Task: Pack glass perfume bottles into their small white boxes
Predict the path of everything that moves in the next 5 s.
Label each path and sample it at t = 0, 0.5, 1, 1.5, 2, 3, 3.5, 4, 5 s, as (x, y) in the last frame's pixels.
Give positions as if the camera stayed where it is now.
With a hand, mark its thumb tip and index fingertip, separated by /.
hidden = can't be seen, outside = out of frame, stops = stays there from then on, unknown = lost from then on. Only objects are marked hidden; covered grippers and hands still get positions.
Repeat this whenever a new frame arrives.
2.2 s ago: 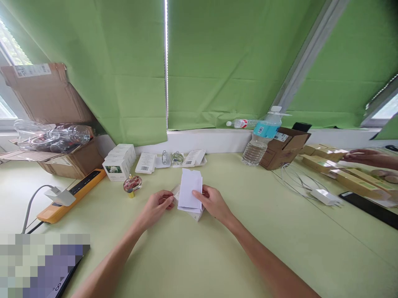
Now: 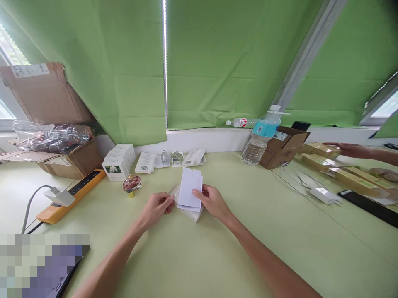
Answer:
small white perfume box with printed text: (188, 210) (183, 208) (177, 202) (176, 196) (176, 196) (179, 204) (181, 205) stops
left hand: (175, 196)/(173, 207) (176, 198)/(172, 192) (175, 194)/(170, 182) (173, 194)/(169, 180) (173, 194)/(169, 181) (175, 196)/(175, 186) (176, 197)/(177, 188) stops
right hand: (194, 191)/(194, 195) (194, 190)/(192, 193) (193, 191)/(190, 191) (195, 189)/(190, 186) (196, 188)/(191, 185) (196, 187)/(194, 191) stops

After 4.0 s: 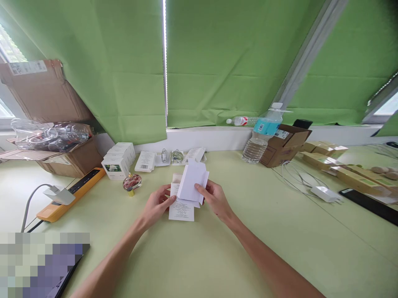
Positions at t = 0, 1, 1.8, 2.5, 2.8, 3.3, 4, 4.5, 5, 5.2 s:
plain white folded cardboard insert: (192, 182) (191, 185) (191, 185) (207, 171) (216, 172) (215, 177) (210, 174) (213, 170) stops
small white perfume box with printed text: (181, 204) (182, 205) (182, 204) (184, 202) (184, 200) (188, 200) stops
left hand: (177, 196)/(178, 186) (177, 196)/(179, 188) (177, 196)/(178, 188) (178, 198)/(179, 187) (178, 197)/(177, 184) (181, 204)/(182, 187) (180, 207)/(180, 182) (180, 210)/(182, 186) (176, 200)/(174, 190) (175, 198)/(175, 193)
right hand: (197, 185)/(196, 190) (195, 187)/(193, 191) (196, 187)/(195, 191) (209, 176)/(208, 181) (213, 176)/(213, 175) (207, 182)/(211, 183) (206, 181)/(209, 181) (211, 175)/(208, 183) stops

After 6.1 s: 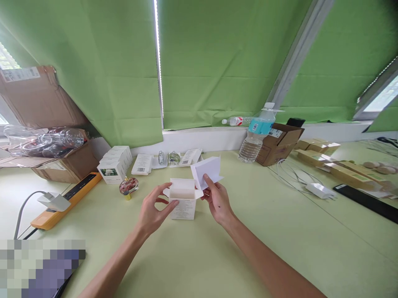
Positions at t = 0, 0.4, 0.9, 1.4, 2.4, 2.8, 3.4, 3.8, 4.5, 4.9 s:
plain white folded cardboard insert: (206, 172) (208, 170) (206, 172) (205, 173) (202, 173) (198, 175) (195, 176) stops
right hand: (205, 176)/(201, 181) (207, 176)/(204, 180) (205, 177)/(202, 181) (202, 179)/(202, 184) (199, 181)/(200, 182) (195, 185)/(197, 183) stops

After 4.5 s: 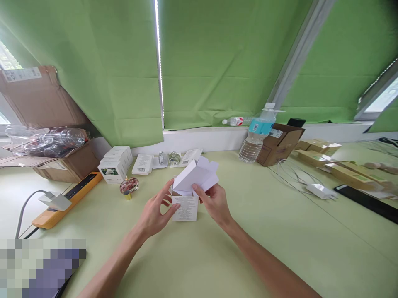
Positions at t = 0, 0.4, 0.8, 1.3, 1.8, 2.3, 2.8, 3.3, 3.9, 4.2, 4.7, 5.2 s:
plain white folded cardboard insert: (195, 176) (195, 177) (194, 177) (194, 177) (194, 177) (193, 177) (193, 177) (191, 177) (190, 178) (189, 178) (186, 181) (184, 182)
left hand: (177, 204)/(172, 180) (177, 204)/(172, 180) (177, 204)/(172, 180) (177, 204)/(173, 182) (177, 204)/(173, 182) (177, 204)/(173, 183) (177, 204)/(173, 183) (177, 204)/(174, 184) (177, 206)/(176, 188) (177, 205)/(176, 186) (178, 205)/(175, 185) (178, 204)/(173, 183)

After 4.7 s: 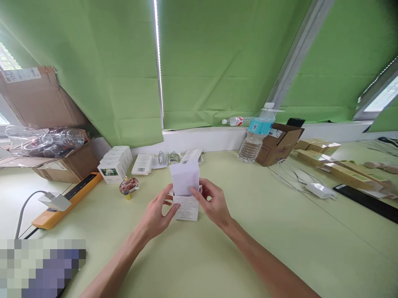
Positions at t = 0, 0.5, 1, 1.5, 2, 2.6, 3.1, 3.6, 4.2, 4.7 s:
plain white folded cardboard insert: (185, 180) (183, 182) (183, 183) (183, 184) (185, 186) (185, 188) (185, 190) stops

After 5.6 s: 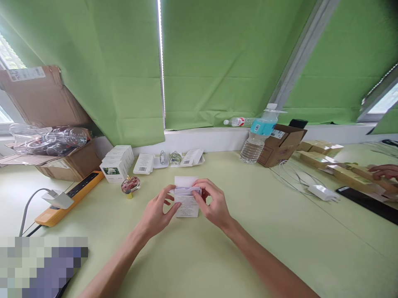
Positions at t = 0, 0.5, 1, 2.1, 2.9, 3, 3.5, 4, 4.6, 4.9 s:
left hand: (179, 204)/(176, 189) (179, 204)/(176, 189) (178, 204)/(176, 189) (178, 204)/(176, 188) (177, 203)/(175, 187) (177, 202)/(175, 187) (176, 203)/(174, 188) (175, 200)/(175, 187) (176, 202)/(167, 180) (177, 203)/(171, 183)
right hand: (195, 193)/(193, 193) (195, 193)/(192, 192) (195, 193)/(192, 192) (194, 196)/(191, 194) (192, 199)/(187, 198) (195, 197)/(186, 198) (191, 200)/(185, 194) (189, 200)/(186, 189) (188, 198)/(188, 184) (188, 198)/(189, 180)

